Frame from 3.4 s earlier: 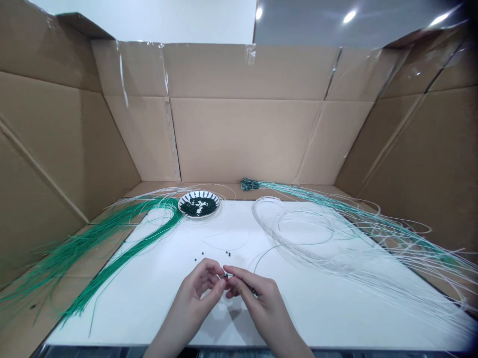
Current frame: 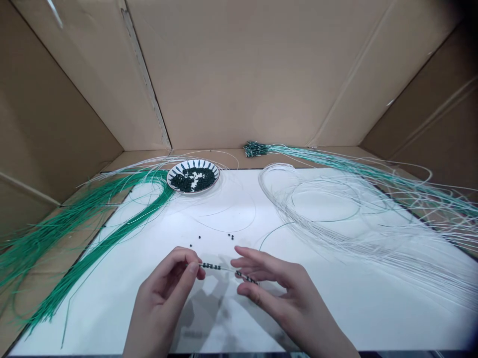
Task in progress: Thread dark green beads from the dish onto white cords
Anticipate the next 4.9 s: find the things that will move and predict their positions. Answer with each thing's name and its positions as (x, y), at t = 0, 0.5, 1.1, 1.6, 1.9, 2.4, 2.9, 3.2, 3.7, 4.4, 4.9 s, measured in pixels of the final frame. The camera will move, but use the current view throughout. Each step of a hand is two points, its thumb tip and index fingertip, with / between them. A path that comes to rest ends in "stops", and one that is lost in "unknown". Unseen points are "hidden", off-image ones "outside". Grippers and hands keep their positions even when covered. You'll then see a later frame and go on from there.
beaded green and white cord strand: (239, 274) (255, 306) (270, 329) (273, 308) (285, 304) (289, 315) (298, 314) (290, 343) outside outside outside
left hand: (197, 260)/(196, 276) (215, 286)/(218, 306) (221, 301)/(223, 325) (208, 300)/(208, 297) (187, 246)/(192, 247) (204, 235)/(203, 241) (238, 289)/(235, 285) (247, 337)/(230, 329) (219, 345)/(215, 347) (213, 351)/(228, 350) outside
right hand: (233, 288)/(231, 253) (222, 302)/(211, 303) (234, 313)/(226, 320) (243, 311)/(244, 321) (259, 299)/(263, 311) (261, 311)/(263, 319) (268, 301)/(255, 303) (253, 337)/(254, 351) outside outside outside

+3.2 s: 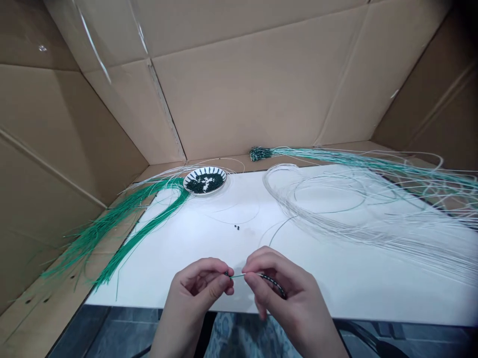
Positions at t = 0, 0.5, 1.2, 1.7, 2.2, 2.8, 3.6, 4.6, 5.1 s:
beaded green and white cord strand: (267, 278) (249, 287) (251, 295) (247, 297) (248, 302) (255, 308) (248, 297) (238, 323) (246, 321)
left hand: (237, 273)/(227, 273) (219, 278)/(215, 275) (215, 282)/(223, 275) (222, 291)/(216, 291) (222, 296)/(216, 294) (224, 306)/(216, 298) (218, 288)/(213, 270) (211, 296)/(194, 272) (213, 291)/(196, 274)
right hand: (241, 273)/(242, 282) (228, 284)/(221, 294) (225, 289)/(217, 299) (220, 297)/(213, 301) (224, 298)/(215, 308) (228, 305)/(214, 308) (231, 289)/(227, 297) (237, 312)/(228, 330) (245, 312)/(234, 329)

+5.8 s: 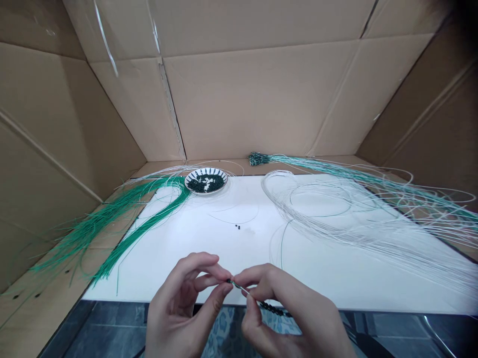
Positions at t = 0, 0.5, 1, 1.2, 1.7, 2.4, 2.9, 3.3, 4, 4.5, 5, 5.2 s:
beaded green and white cord strand: (264, 305) (261, 296) (258, 296) (259, 297) (260, 301) (263, 300) (262, 292) (253, 294) (291, 266) (287, 266) (285, 265) (273, 266)
left hand: (235, 277)/(217, 262) (237, 284)/(220, 261) (239, 278)/(222, 256) (238, 279)/(220, 258) (240, 282)/(222, 259) (245, 285)/(222, 264) (243, 282)/(238, 287) (240, 277)/(239, 290) (235, 226)/(241, 224) (245, 227)/(244, 233) (235, 228)/(235, 234) (242, 243)/(236, 252)
right hand: (258, 301)/(255, 312) (253, 294)/(251, 306) (249, 293)/(245, 306) (249, 293)/(245, 306) (250, 295)/(245, 310) (257, 297)/(251, 314) (245, 289)/(239, 299) (246, 297)/(240, 292) (271, 255)/(272, 260) (269, 259)/(269, 263) (267, 255)/(267, 263) (252, 258)/(253, 266)

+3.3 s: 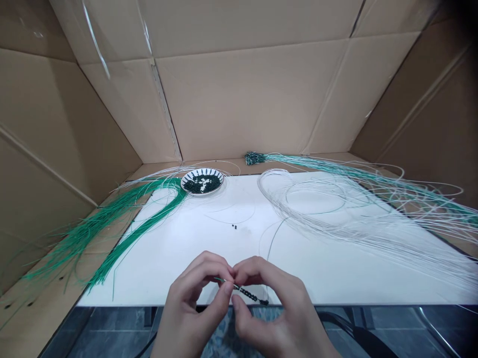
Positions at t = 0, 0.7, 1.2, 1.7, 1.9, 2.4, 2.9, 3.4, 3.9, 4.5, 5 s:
beaded green and white cord strand: (248, 293) (286, 264) (283, 264) (281, 263) (268, 265) (254, 282) (253, 285) (255, 288) (257, 288) (261, 285) (261, 290)
left hand: (234, 277)/(234, 291) (232, 226)/(238, 224) (241, 227)/(241, 232) (231, 228)/(232, 234) (237, 243)/(233, 252) (224, 266)/(221, 268) (224, 273)/(227, 275) (223, 275)/(227, 279) (226, 275)/(230, 282) (232, 281)/(232, 285) (237, 279)/(234, 284)
right hand: (241, 297)/(235, 292) (267, 254)/(268, 259) (265, 258)/(265, 261) (263, 254)/(263, 262) (248, 258)/(249, 265) (235, 277)/(239, 283) (237, 282)/(240, 288) (238, 282)/(244, 291) (239, 285)/(244, 291) (243, 281)/(241, 287) (238, 285)/(242, 292)

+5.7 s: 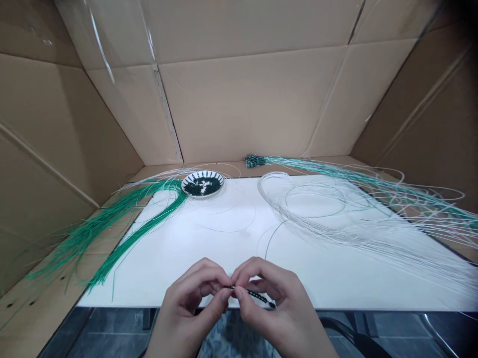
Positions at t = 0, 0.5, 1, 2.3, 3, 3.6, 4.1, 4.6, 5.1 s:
beaded green and white cord strand: (255, 294) (255, 288) (248, 281) (252, 290) (255, 298) (255, 296) (252, 304) stops
left hand: (236, 285)/(234, 289) (233, 284)/(233, 287) (221, 275)/(225, 287) (223, 279)/(218, 275) (222, 291)/(219, 289) (219, 289)/(224, 290) (222, 296)/(221, 299) (221, 292)/(214, 287) (224, 298)/(217, 294)
right hand: (235, 291)/(233, 298) (230, 287)/(229, 293) (231, 278)/(226, 278) (236, 286)/(231, 296) (240, 292)/(233, 306) (240, 291)/(231, 302) (240, 297)/(231, 309) (235, 296)/(230, 307) (233, 296)/(229, 314)

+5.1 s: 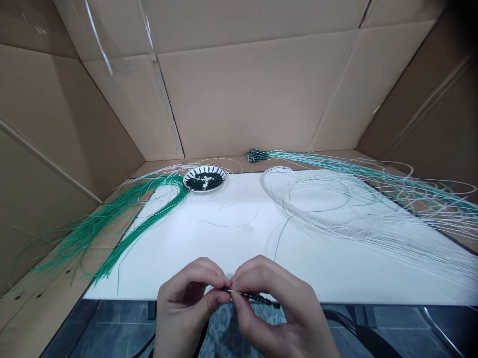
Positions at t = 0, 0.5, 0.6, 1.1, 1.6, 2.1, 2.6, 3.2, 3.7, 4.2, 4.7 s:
beaded green and white cord strand: (256, 297) (262, 300) (262, 300) (263, 298) (242, 288) (253, 285) (255, 282) (248, 280) (256, 280) (256, 285) (256, 285)
left hand: (229, 293)/(223, 289) (233, 289)/(235, 292) (234, 289)/(235, 295) (232, 289)/(239, 297) (228, 284)/(232, 291) (232, 279)/(231, 284) (224, 271)/(222, 274) (223, 269)/(219, 267) (232, 272)/(226, 269) (230, 276)/(221, 271) (231, 276)/(223, 272)
right hand: (238, 290)/(235, 309) (244, 297)/(240, 314) (243, 296)/(238, 314) (246, 294)/(239, 316) (237, 293)/(229, 302) (238, 283)/(231, 286) (232, 279)/(229, 284) (229, 287)/(228, 276) (239, 277)/(236, 282) (244, 284)/(235, 288) (242, 281)/(234, 287)

